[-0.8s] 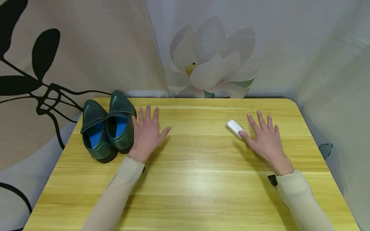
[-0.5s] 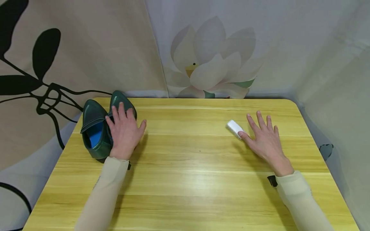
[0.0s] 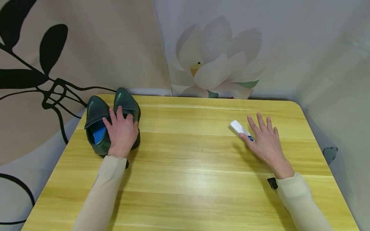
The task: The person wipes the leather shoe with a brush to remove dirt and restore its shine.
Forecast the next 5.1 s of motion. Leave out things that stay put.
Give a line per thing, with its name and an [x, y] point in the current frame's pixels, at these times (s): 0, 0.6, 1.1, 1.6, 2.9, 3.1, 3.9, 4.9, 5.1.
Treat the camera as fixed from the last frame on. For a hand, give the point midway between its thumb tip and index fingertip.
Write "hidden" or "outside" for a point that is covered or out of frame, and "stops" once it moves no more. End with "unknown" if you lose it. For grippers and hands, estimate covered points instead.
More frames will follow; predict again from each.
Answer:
green leather loafer: [127, 114] [159, 116] [156, 118] [169, 124] [195, 132] [195, 131] [201, 128] [206, 128] [206, 128]
left hand: [130, 120] [157, 126] [150, 123] [156, 122] [177, 124] [176, 123] [182, 125] [186, 121] [186, 121]

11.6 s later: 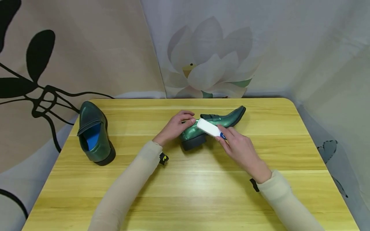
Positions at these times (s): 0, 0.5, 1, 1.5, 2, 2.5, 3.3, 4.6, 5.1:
green leather loafer: [211, 126] [203, 128] [203, 127] [203, 127] [205, 129] [204, 128] hidden [204, 128] [204, 127]
white brush with blue handle: [221, 135] [224, 136] [223, 133] [230, 130] [220, 132] [224, 132] [229, 136] [252, 122] [243, 133]
left hand: [192, 120] [183, 121] [186, 120] stops
right hand: [213, 132] [216, 133] [214, 132] [222, 128] [214, 129] [217, 130] [223, 133] [245, 119] [234, 130]

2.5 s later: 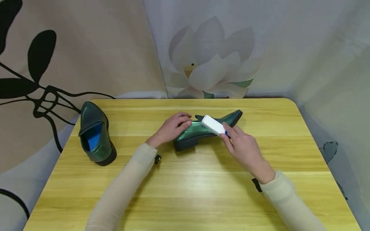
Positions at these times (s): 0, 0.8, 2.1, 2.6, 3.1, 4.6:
white brush with blue handle: [225, 133] [230, 136] [254, 122] [244, 134] [256, 119] [256, 114]
right hand: [219, 130] [224, 133] [247, 119] [236, 131] [247, 116] [249, 114]

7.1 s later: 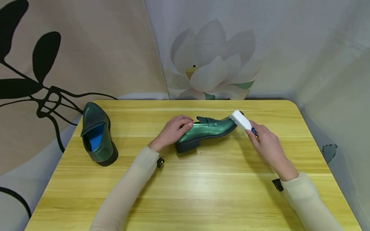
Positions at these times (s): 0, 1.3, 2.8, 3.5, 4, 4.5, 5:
green leather loafer: [207, 130] [207, 130] [213, 124] stops
white brush with blue handle: [253, 130] [256, 129] [251, 131] [244, 136] [246, 135] [230, 144] [224, 146]
right hand: [245, 127] [247, 126] [242, 128] [237, 133] [238, 132] [224, 142] [217, 144]

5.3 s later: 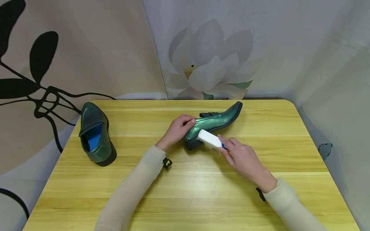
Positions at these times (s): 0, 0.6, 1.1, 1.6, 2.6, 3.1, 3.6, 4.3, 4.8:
white brush with blue handle: [223, 146] [225, 147] [227, 142] [229, 141] [217, 133] [220, 131] [222, 133] [233, 131] [238, 131]
right hand: [216, 144] [218, 145] [218, 141] [220, 140] [209, 131] [212, 130] [214, 131] [226, 128] [231, 128]

